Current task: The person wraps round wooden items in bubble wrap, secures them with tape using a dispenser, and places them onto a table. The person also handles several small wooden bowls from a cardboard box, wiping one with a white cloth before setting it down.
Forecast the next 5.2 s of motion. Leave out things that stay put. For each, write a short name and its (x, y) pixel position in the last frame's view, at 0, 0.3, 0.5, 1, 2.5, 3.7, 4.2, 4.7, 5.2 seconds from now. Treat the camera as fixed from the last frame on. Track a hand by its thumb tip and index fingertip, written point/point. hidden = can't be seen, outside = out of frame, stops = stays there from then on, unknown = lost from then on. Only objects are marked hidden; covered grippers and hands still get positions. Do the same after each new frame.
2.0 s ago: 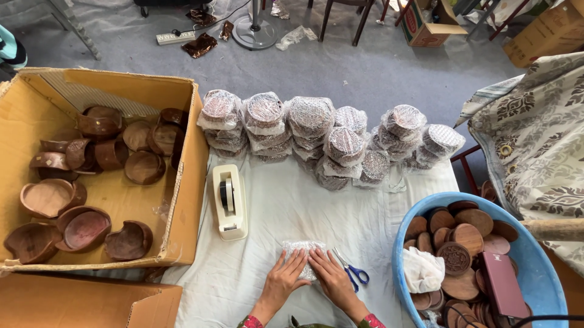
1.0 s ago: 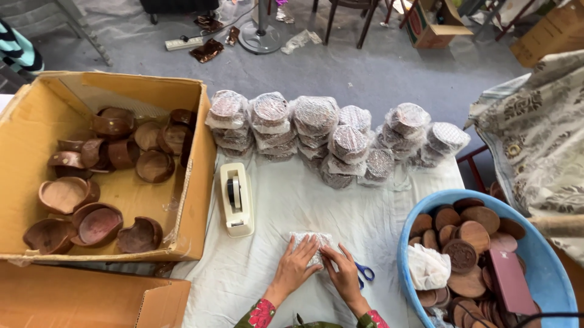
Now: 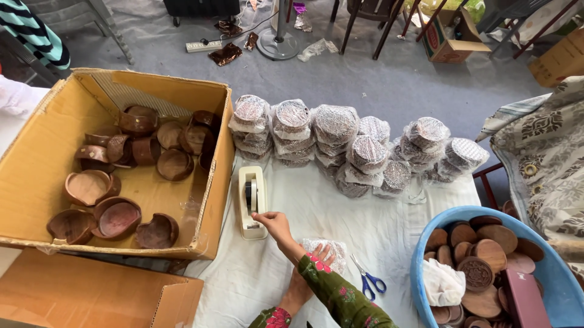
right hand: (254, 213)/(256, 218) (253, 216)/(254, 219) (252, 215)/(253, 219) (247, 236)/(248, 237) (331, 268)/(328, 268) (328, 256)/(332, 262) (327, 256)/(331, 265) (334, 261)/(330, 266) (329, 263)/(330, 266)

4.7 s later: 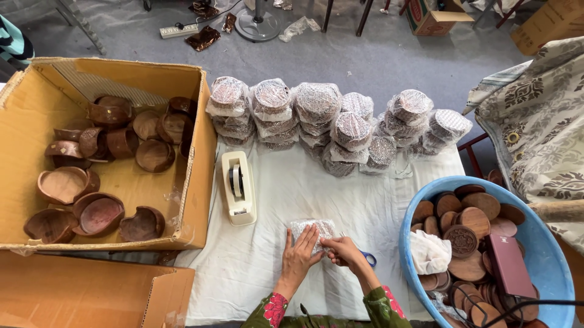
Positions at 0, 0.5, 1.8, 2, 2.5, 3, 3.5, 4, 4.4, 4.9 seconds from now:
left hand: (322, 251)/(316, 229) (320, 254)/(317, 230) (323, 258)/(317, 228) (321, 259)/(316, 228) (322, 259)/(318, 228) (321, 260)/(314, 224) (304, 242)/(283, 225) (304, 239)/(295, 221) (306, 236)/(304, 221) (316, 224)/(308, 209)
right hand: (323, 240)/(320, 246) (318, 243)/(320, 246) (315, 274)/(322, 243) (318, 274)/(324, 252) (318, 282)/(325, 249) (310, 280)/(320, 245) (348, 243)/(344, 237) (355, 221)/(335, 223) (343, 226)/(345, 216) (317, 224)/(320, 209)

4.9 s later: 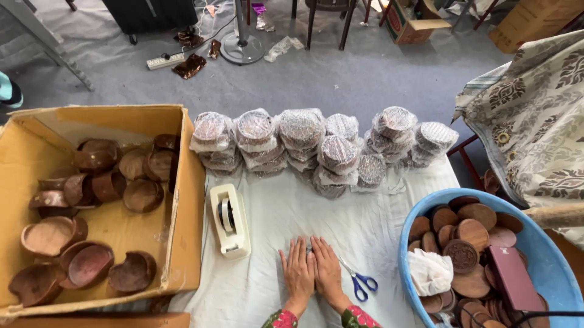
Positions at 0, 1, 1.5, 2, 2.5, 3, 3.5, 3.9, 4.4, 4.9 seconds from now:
bubble-wrapped round wooden item: (309, 253) (313, 252) (312, 268) (307, 248) (308, 248) (308, 253) (309, 259) (312, 257) (317, 262) (316, 257)
left hand: (311, 253)/(302, 238) (310, 253)/(307, 241) (315, 293)/(287, 255) (307, 245)/(299, 230) (305, 249)/(304, 235) (310, 257)/(292, 235) (290, 295)/(281, 272) (291, 294)/(284, 273) (272, 277)/(285, 250) (307, 251)/(303, 236)
right hand: (312, 255)/(313, 237) (313, 250)/(314, 236) (324, 257)/(324, 246) (310, 246)/(310, 231) (308, 249)/(308, 235) (311, 259)/(319, 239) (301, 284)/(332, 248) (307, 281)/(331, 249) (303, 286)/(340, 265) (323, 273)/(310, 262)

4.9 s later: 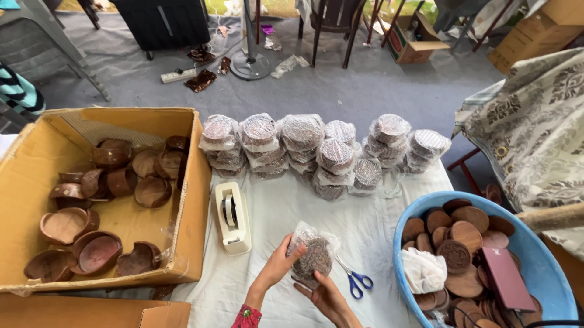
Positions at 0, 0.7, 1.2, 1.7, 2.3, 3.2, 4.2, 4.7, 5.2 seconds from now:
bubble-wrapped round wooden item: (312, 255) (359, 219) (383, 159) (350, 116) (346, 117) (341, 121) stops
left hand: (303, 247)/(300, 235) (257, 261)/(278, 256) (257, 264)/(278, 259) (261, 265)/(283, 262) (272, 260)/(286, 257) (358, 189)/(347, 157) (306, 282)/(302, 260) (305, 281)/(301, 259) (300, 278)/(296, 257)
right hand: (320, 271)/(307, 262) (364, 234)/(359, 229) (393, 168)/(390, 169) (362, 115)/(362, 125) (359, 114)/(358, 124) (346, 126)/(355, 116) (339, 137)/(349, 119) (344, 198)/(358, 184) (303, 270)/(308, 249)

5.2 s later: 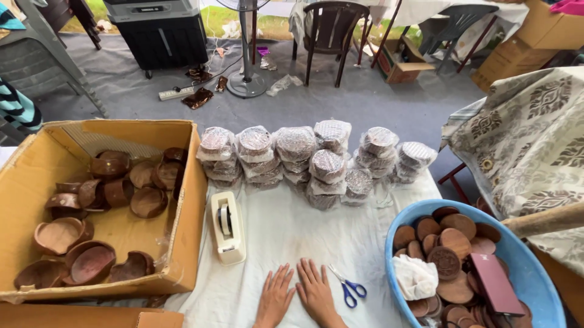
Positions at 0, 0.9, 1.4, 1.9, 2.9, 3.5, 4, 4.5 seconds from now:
notched wooden bowl: (90, 262) (90, 262) (90, 262) (95, 261) (143, 210) (299, 257) (308, 277) (339, 271)
reddish wooden disc: (92, 265) (92, 265) (92, 265) (99, 259) hidden (299, 261) (299, 272) (299, 282)
right hand: (299, 279)/(303, 258) (302, 286)/(304, 264) (300, 284)/(301, 263) (294, 281)/(297, 260) (294, 284)/(296, 263) (327, 257)/(298, 259) (310, 304)/(312, 257) (359, 268)/(347, 248)

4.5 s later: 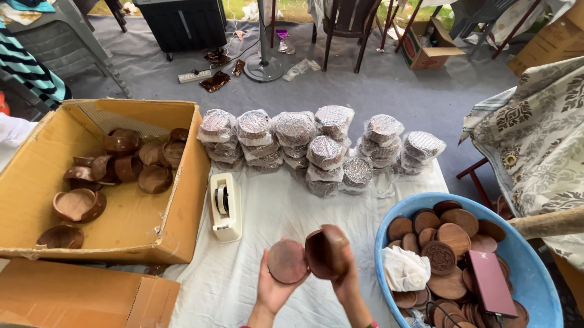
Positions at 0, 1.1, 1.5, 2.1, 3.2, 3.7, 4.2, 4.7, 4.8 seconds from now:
notched wooden bowl: (324, 253) (306, 260) (293, 253) (300, 248) (297, 238) (295, 251) (297, 244) stops
reddish wooden disc: (287, 261) (166, 194) stops
white wiping cloth: (406, 269) (406, 269) (402, 260) (304, 262) (292, 245) (298, 233) (302, 243) (353, 260) (333, 243)
left hand: (265, 250)/(285, 238) (306, 290)/(307, 279) (291, 248)/(295, 247) (292, 240)/(302, 241) (291, 224)/(301, 229) (291, 228)/(299, 233) (286, 238)/(296, 241) (275, 239)/(277, 234) (291, 251)/(274, 228)
right hand: (342, 251)/(335, 233) (331, 249)/(304, 250) (396, 254)/(407, 241) (308, 261)/(310, 254) (283, 250)/(291, 233) (298, 226)/(300, 218) (292, 250)/(293, 235) (349, 256)/(352, 248) (328, 244)/(331, 234)

